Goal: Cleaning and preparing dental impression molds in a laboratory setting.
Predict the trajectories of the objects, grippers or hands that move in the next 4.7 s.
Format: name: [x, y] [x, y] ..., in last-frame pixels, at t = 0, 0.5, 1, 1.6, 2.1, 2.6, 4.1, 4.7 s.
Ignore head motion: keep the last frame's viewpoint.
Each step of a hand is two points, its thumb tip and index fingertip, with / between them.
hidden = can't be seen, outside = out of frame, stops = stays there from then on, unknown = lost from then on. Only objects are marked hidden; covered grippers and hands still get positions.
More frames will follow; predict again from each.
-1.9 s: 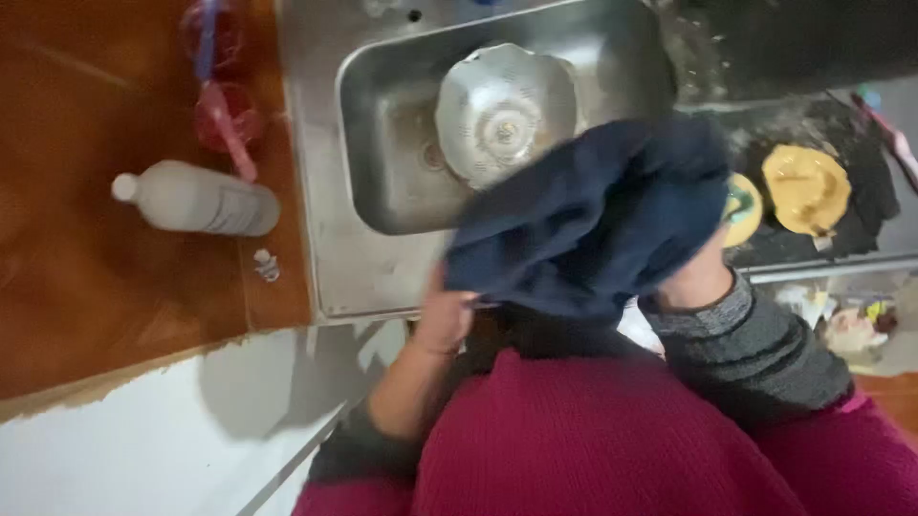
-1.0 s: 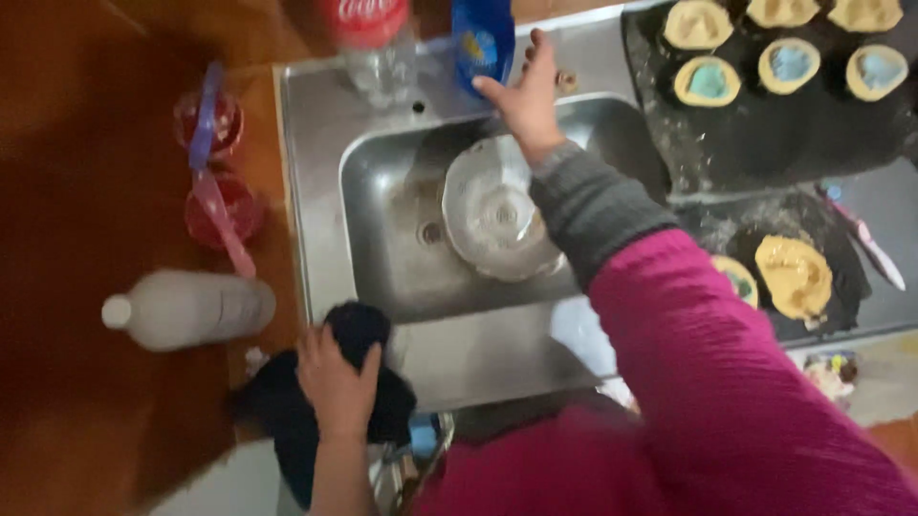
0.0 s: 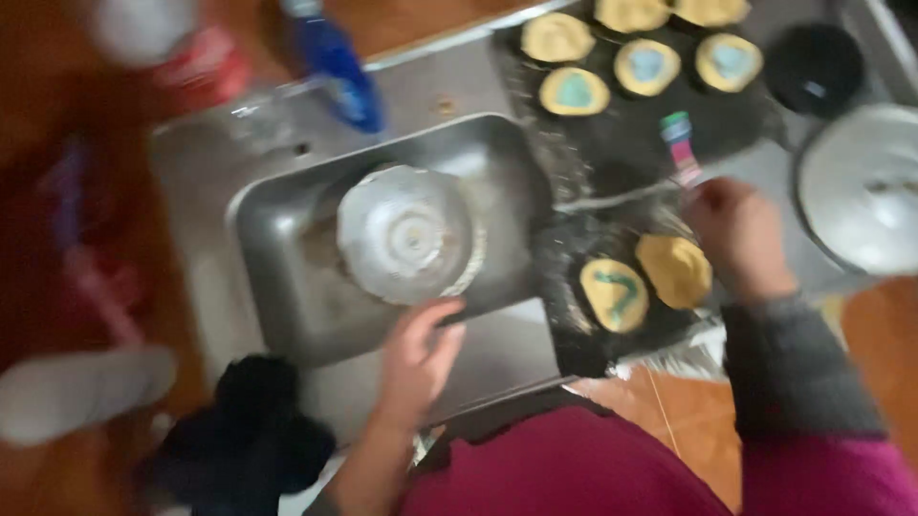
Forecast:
pink and white toothbrush: [688, 169] [319, 366] [351, 398] [340, 372] [335, 374] [323, 407] [689, 341] [678, 319]
blue dish soap bottle: [336, 69] [336, 69] [337, 148] [253, 264] [233, 280] [331, 131] [321, 202] hidden
left hand: [458, 330]/[453, 304] [317, 384]/[336, 371] [342, 412]/[347, 405] [334, 385]/[337, 379] [331, 386]/[334, 379] [327, 441]/[316, 422] [531, 464]/[535, 446] [563, 448]/[559, 445]
right hand: [687, 199]/[697, 196] [309, 145]/[319, 77] [331, 178]/[319, 135] [277, 248]/[214, 262] [284, 249]/[209, 254] [348, 139]/[337, 82] [703, 353]/[700, 335] [699, 322]/[706, 319]

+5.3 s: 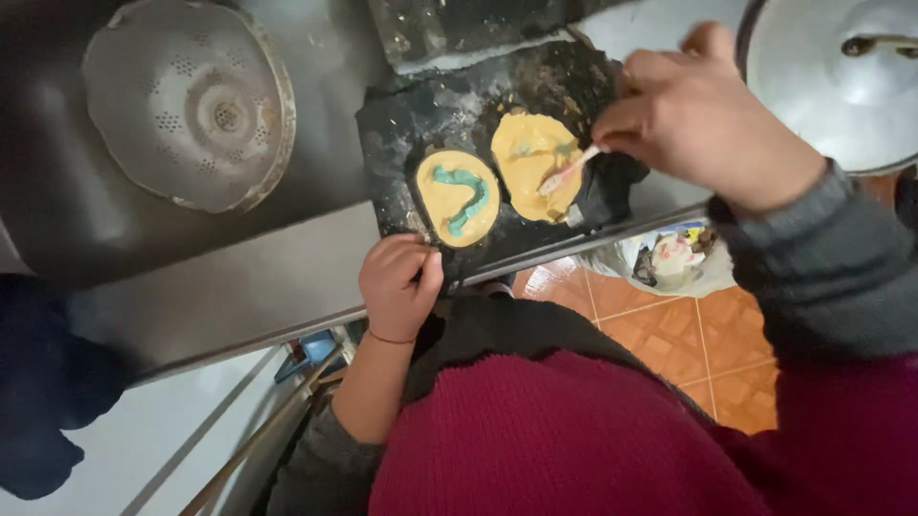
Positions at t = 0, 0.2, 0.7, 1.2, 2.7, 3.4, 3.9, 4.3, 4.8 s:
pink and white toothbrush: [585, 158] [595, 146] [605, 140] [617, 172] [590, 159] [514, 171] [486, 164] [526, 159] [516, 171]
left hand: [437, 252]/[432, 257] [438, 254]/[432, 260] [440, 251]/[434, 258] [442, 250]/[436, 260] [450, 246]/[441, 253] [447, 240]/[438, 248] [449, 242]/[435, 252] stops
right hand: [619, 131]/[620, 118] [622, 138]/[620, 126] [622, 149]/[619, 142] [624, 173]/[622, 161] [616, 149]/[617, 144] [552, 171]/[543, 155] [516, 176]/[513, 163] [545, 159]/[545, 144] [529, 159]/[528, 146]

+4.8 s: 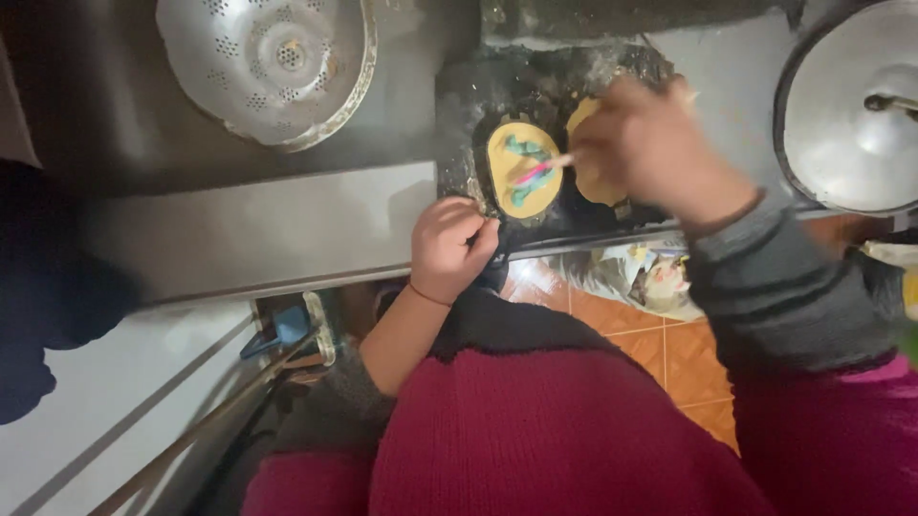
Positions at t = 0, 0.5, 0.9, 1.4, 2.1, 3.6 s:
pink and white toothbrush: [562, 161] [566, 208] [558, 220] [577, 175] [564, 140] [524, 90]
right hand: [578, 150]/[578, 138] [568, 240]/[570, 226] [567, 240]/[569, 229] [587, 200]/[589, 191] [565, 156]/[568, 149] [542, 112]/[534, 106]

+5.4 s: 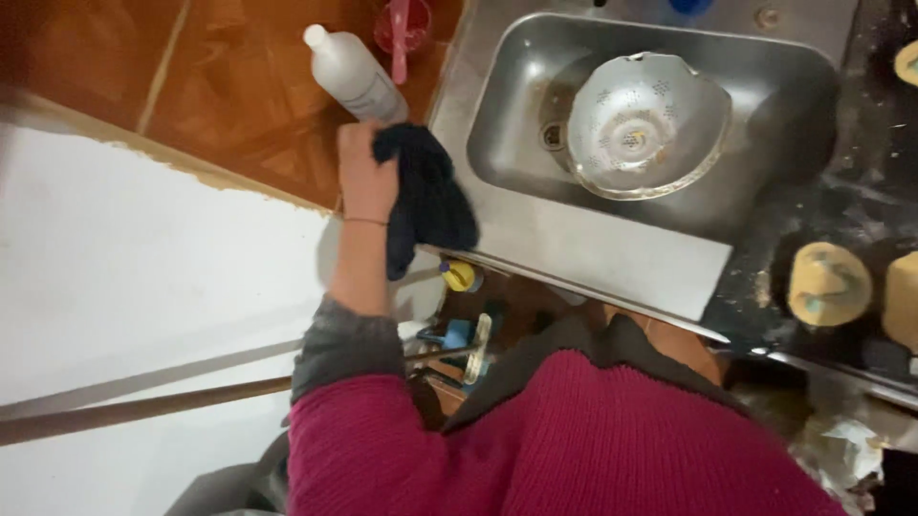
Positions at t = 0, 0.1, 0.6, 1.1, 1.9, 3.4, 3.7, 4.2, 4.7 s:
dark navy cloth: [426, 193] [420, 176] [545, 144] outside outside [655, 264] [612, 253] [697, 316] [738, 399]
plain yellow dental mold: [904, 301] [904, 301] [904, 301] [904, 301] [904, 301] [646, 144] [619, 158] [715, 148] [715, 148]
left hand: [392, 155]/[386, 129] [364, 144]/[352, 121] [381, 19]/outside [623, 204]/[666, 158] [756, 409]/[836, 405] [614, 321]/[627, 312] [585, 302]/[591, 289] [613, 346]/[627, 339] [666, 391]/[678, 391]
right hand: [842, 308]/[843, 316] [831, 297]/[829, 308] [587, 203]/[579, 173] outside outside [647, 199]/[656, 194] [621, 172]/[626, 167] [710, 248]/[719, 230] [766, 360]/[773, 355]

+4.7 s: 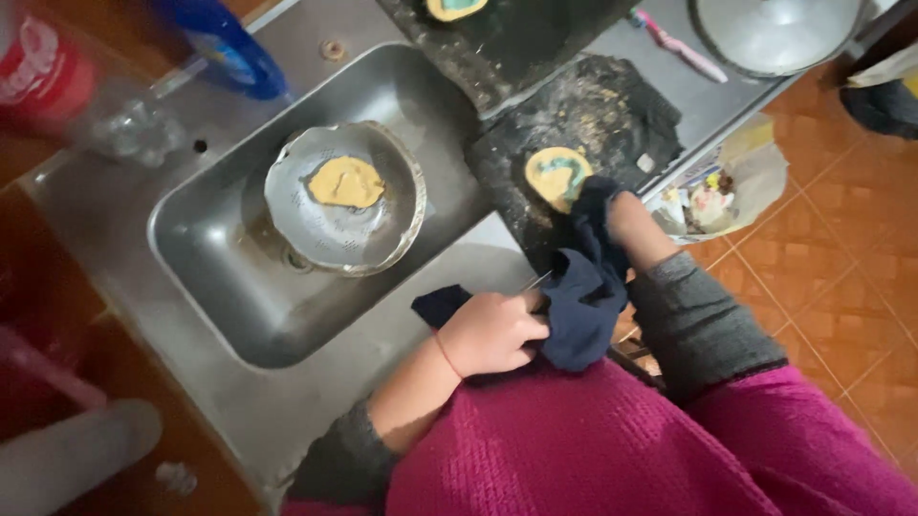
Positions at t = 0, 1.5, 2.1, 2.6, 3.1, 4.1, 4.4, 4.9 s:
dark navy cloth: [581, 294] [403, 299] [708, 210] [868, 30] outside stops
yellow dental mold with green arch: [558, 178] [318, 213] [367, 131] stops
left hand: [532, 352]/[540, 342] [403, 363]/[392, 341] [702, 272]/[707, 209] [812, 91]/[839, 60] [885, 2]/outside outside outside [894, 134]/[832, 153]
right hand: [585, 207]/[586, 197] [352, 203]/[354, 198] [675, 308]/[649, 288] outside outside outside outside outside

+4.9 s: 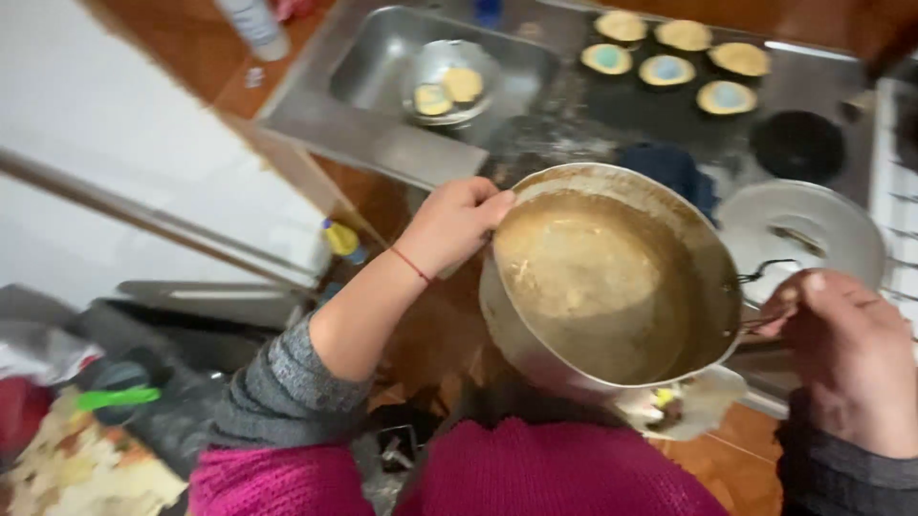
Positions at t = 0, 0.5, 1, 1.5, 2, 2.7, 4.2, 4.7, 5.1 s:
large two-handled metal pot: [614, 280] [330, 207] [298, 158] [287, 148] [283, 155] [302, 146] [292, 146] [305, 135] [309, 131]
left hand: [512, 197]/[503, 209] [237, 141]/[245, 163] [238, 81]/[243, 92] [262, 61]/[260, 67] [275, 72]/[269, 75] [291, 66]/[285, 72] [310, 57]/[303, 51] [328, 37]/[317, 34] [350, 33]/[347, 25]
right hand: [814, 279]/[790, 305] [441, 190]/[430, 209] [380, 166]/[363, 180] [376, 170]/[357, 180] [373, 166]/[352, 176] [393, 162]/[375, 171] [389, 172]/[376, 185] [396, 173]/[383, 182] [398, 175]/[382, 184]

